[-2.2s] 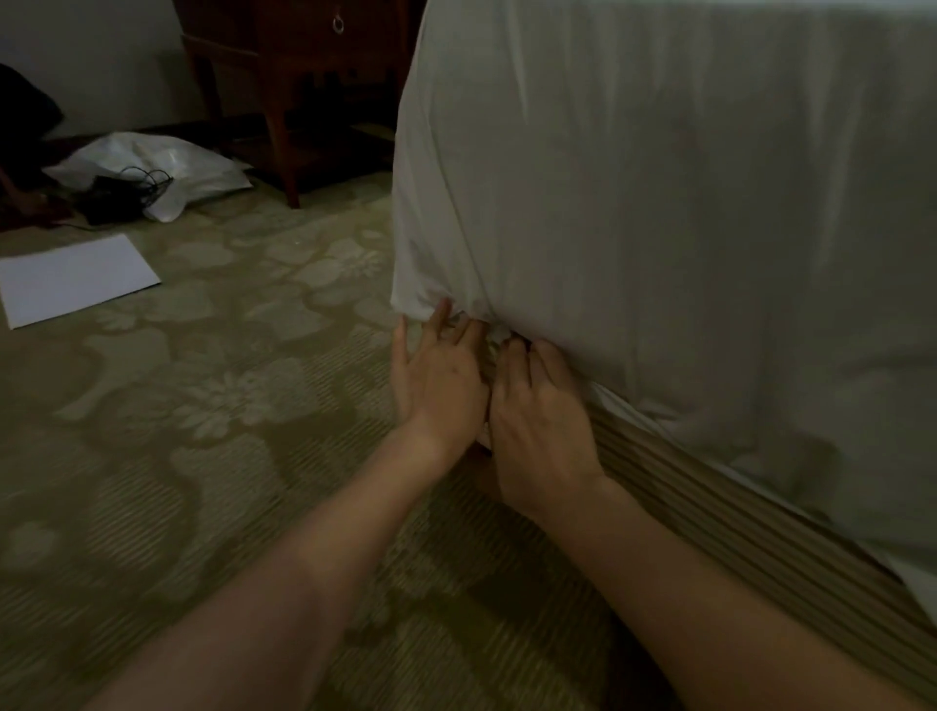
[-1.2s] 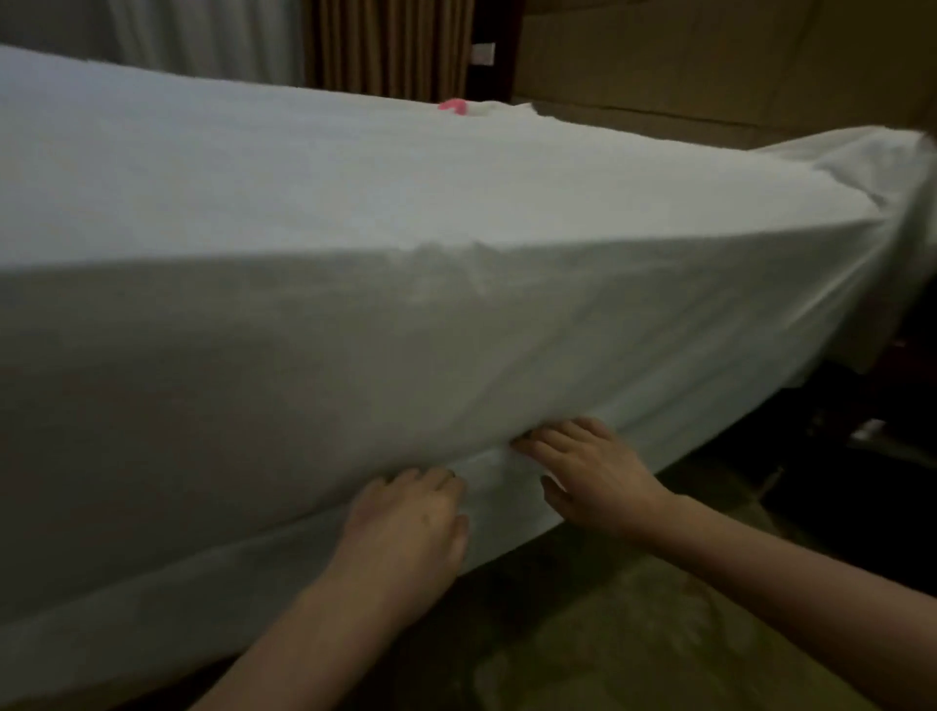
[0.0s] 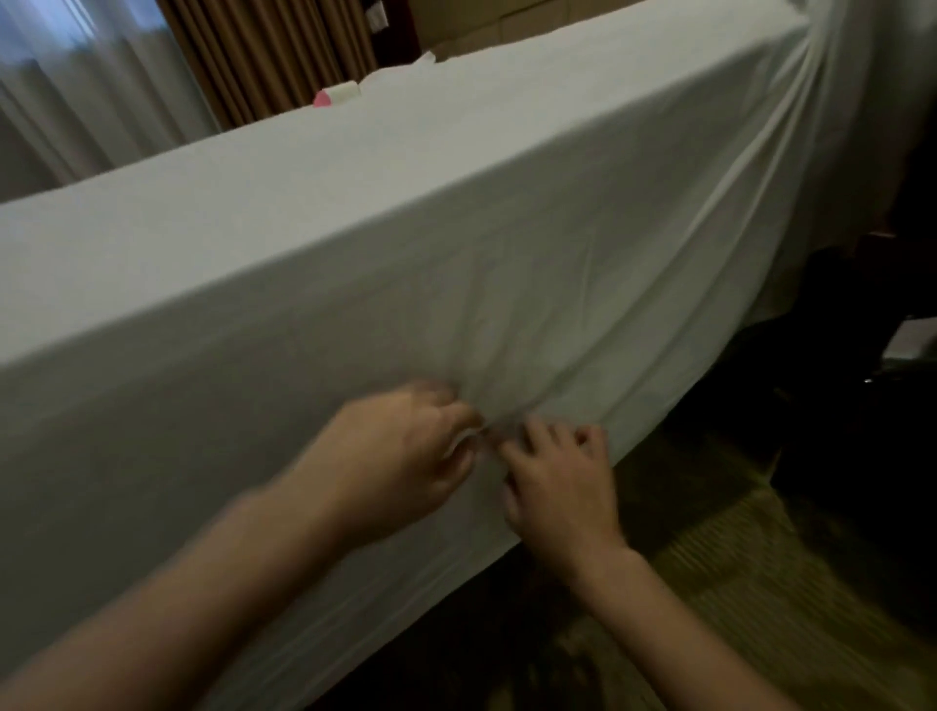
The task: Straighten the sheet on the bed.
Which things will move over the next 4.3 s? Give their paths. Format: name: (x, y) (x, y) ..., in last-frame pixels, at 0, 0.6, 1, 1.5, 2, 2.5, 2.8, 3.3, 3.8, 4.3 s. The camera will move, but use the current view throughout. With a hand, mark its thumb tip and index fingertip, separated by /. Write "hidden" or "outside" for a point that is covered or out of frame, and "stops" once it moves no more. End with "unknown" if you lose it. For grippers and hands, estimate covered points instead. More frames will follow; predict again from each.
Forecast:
white bed sheet: (395, 279) (463, 277) (525, 240) (580, 208) (584, 211) (604, 209) (606, 199) (595, 203) (595, 205) (589, 209)
left hand: (492, 431)/(483, 427) (583, 172)/(641, 80) (698, 102)/(738, 32) (777, 100)/(799, 62) (778, 91)/(786, 86) (768, 94)/(776, 99) (784, 93)/(789, 67) (772, 93)/(780, 103) stops
right hand: (508, 498)/(505, 450) (592, 451)/(575, 383) (612, 425)/(598, 356) (654, 364)/(662, 327) (669, 349)/(677, 331) (702, 342)/(689, 288) (692, 320)/(690, 298) (712, 297)/(721, 280) (719, 303)/(720, 287) (727, 312)/(726, 289)

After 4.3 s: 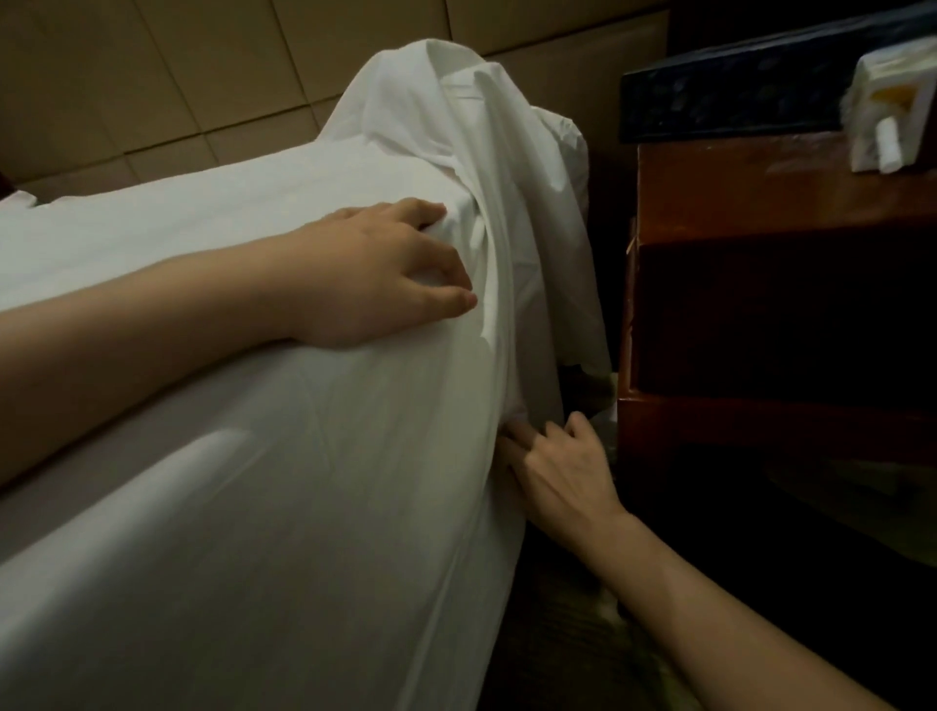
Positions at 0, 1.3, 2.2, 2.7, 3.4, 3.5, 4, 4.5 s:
white bed sheet: (307, 403) (305, 405) (218, 209) (248, 261) (259, 209) (273, 203) (314, 205) (330, 235)
left hand: (479, 291)/(485, 289) (481, 293)/(485, 290) (449, 190)/(438, 174) (450, 140)/(462, 130) (447, 113)/(457, 124) (463, 113)/(459, 120) (456, 128)/(463, 105) (457, 108)/(464, 110)
right hand: (515, 475)/(503, 451) (495, 420)/(501, 430) (481, 94)/(472, 72) (463, 123)/(485, 130) (477, 43)/(505, 96) (489, 70)/(512, 101) (512, 59)/(527, 54) (553, 103)/(562, 58)

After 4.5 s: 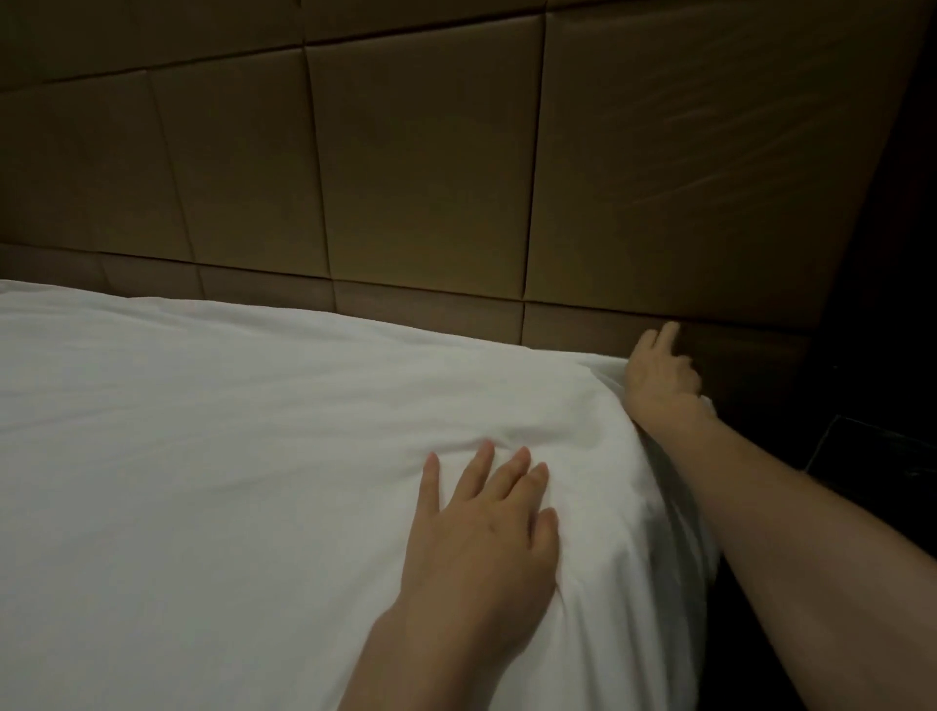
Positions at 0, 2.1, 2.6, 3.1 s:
white bed sheet: (307, 484) hidden (399, 683) (387, 663)
left hand: (558, 488)/(549, 437) (547, 496)/(545, 456) (546, 495)/(539, 457) (544, 489)/(537, 452)

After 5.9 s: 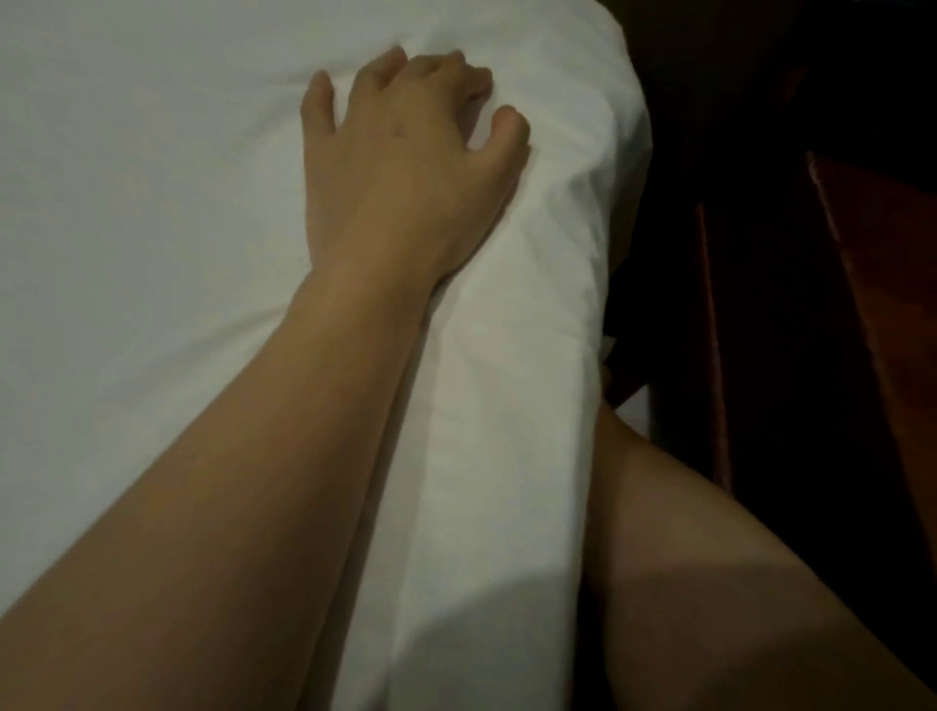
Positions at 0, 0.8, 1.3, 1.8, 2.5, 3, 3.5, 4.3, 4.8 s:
white bed sheet: hidden (131, 97) (25, 99) outside outside (84, 88) (142, 94) outside (230, 16)
left hand: (500, 95)/(487, 55) (493, 152)/(440, 116) (510, 173)/(462, 131) outside outside outside outside outside outside

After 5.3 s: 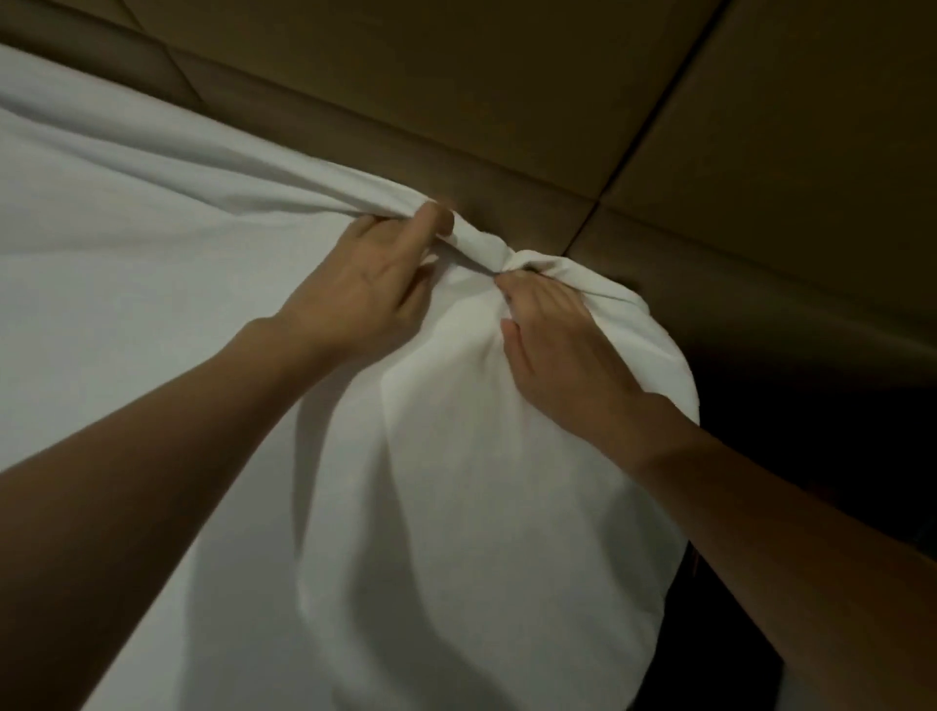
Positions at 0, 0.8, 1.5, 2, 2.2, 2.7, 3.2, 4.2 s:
white bed sheet: (366, 425) (410, 451) (265, 400) (221, 357) (186, 377) outside stops
left hand: (441, 253)/(450, 222) (511, 297)/(514, 274) (281, 202)/(281, 174) (252, 165)/(252, 177) (226, 202)/(237, 186) outside unknown
right hand: (504, 316)/(501, 283) (582, 317)/(571, 290) (340, 255)/(341, 206) (319, 217)/(344, 218) (360, 260)/(354, 242) (441, 499)/(433, 465) unknown

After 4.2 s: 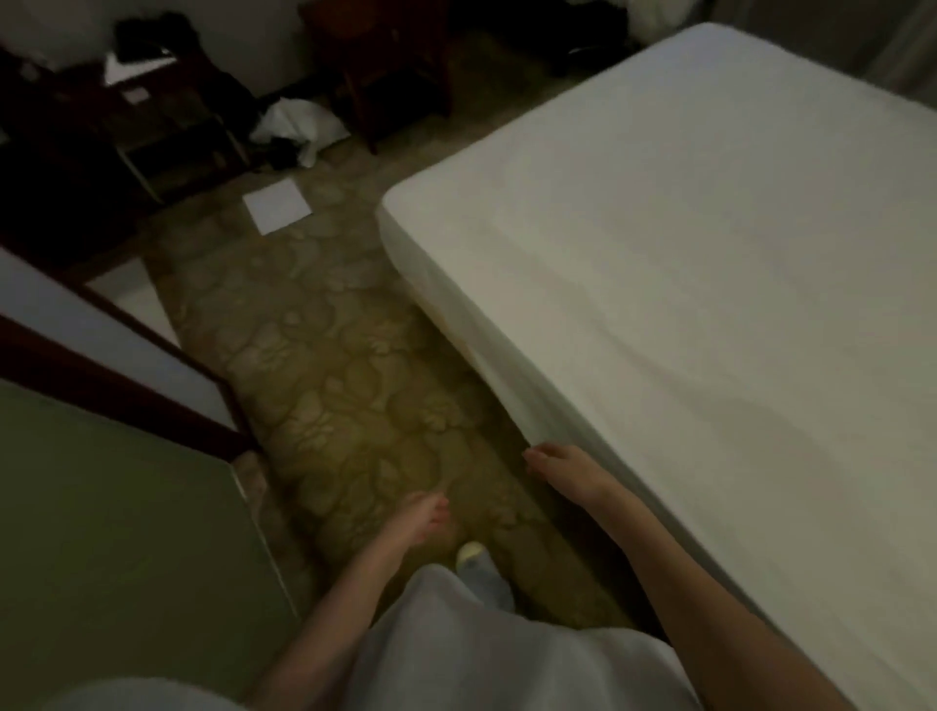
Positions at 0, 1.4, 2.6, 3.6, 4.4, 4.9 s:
left hand: (440, 498)/(449, 508) (239, 162)/(242, 160) outside outside outside outside
right hand: (523, 451)/(518, 457) (292, 128)/(293, 145) outside outside outside outside

